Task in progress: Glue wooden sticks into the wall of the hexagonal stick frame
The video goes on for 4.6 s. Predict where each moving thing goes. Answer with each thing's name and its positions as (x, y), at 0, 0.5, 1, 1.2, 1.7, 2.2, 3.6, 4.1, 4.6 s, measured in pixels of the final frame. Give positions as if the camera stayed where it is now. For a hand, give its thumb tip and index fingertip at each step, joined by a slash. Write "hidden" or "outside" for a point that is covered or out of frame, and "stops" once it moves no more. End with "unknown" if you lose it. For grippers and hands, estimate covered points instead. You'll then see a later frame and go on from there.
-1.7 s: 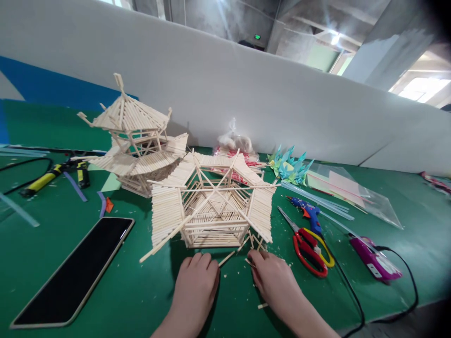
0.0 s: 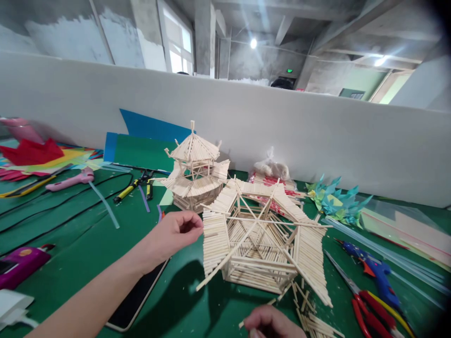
short wooden stick: (205, 226) (208, 234) (213, 220) (219, 215) (218, 213) (213, 233) (212, 236) stops
left hand: (204, 229)/(203, 236) (204, 237)/(204, 243) (205, 226)/(205, 219) (197, 226)/(198, 224) (198, 230)/(202, 234) (202, 230)/(206, 240) (206, 233)/(205, 247) stops

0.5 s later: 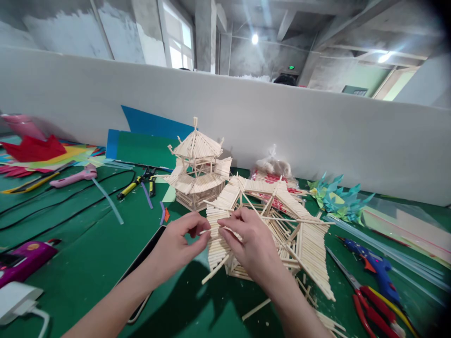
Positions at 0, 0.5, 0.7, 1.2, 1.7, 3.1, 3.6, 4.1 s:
short wooden stick: (212, 229) (217, 215) (223, 210) (221, 209) (217, 229) (216, 231) stops
left hand: (208, 232)/(208, 238) (209, 221)/(209, 215) (201, 222)/(202, 220) (202, 225)/(206, 229) (206, 226)/(210, 235) (210, 228)/(209, 242) stops
right hand: (224, 230)/(216, 224) (227, 215)/(223, 219) (240, 213)/(236, 214) (238, 217)/(233, 219) (227, 224)/(223, 228) (224, 229)/(219, 234) (235, 217)/(228, 221) (226, 230)/(221, 234)

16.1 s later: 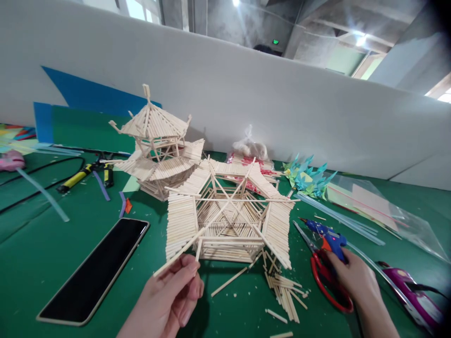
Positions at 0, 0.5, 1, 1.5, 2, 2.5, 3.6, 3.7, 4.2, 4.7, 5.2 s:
left hand: (201, 262)/(197, 265) (199, 261)/(196, 270) (200, 257)/(197, 268) (198, 256)/(195, 275) (199, 256)/(197, 274) (199, 256)/(197, 276) (197, 259)/(195, 284) (197, 259)/(196, 278) (198, 258)/(196, 278) (200, 258)/(195, 283) (200, 257)/(196, 283)

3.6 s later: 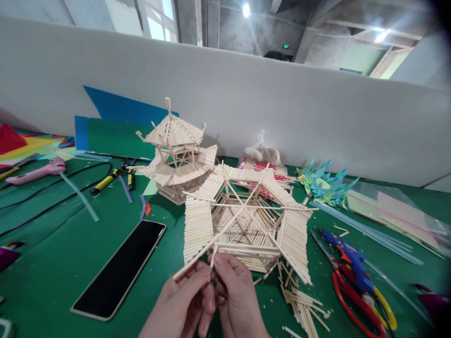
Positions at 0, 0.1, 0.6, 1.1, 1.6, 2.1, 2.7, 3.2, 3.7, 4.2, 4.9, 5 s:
left hand: (215, 265)/(213, 290) (215, 265)/(214, 284) (215, 263)/(214, 284) (217, 263)/(213, 288) (217, 263)/(214, 289) (218, 262)/(213, 289) (215, 261)/(212, 287) (214, 261)/(212, 287) (216, 261)/(215, 282) (217, 259)/(214, 276) stops
right hand: (216, 257)/(210, 269) (216, 256)/(211, 268) (217, 256)/(212, 269) (217, 255)/(212, 270) (218, 254)/(213, 270) (218, 254)/(215, 272) (219, 254)/(212, 268) (220, 254)/(210, 264) (223, 257)/(217, 270) (236, 254)/(231, 229) (230, 244)/(221, 222) (230, 243)/(220, 223)

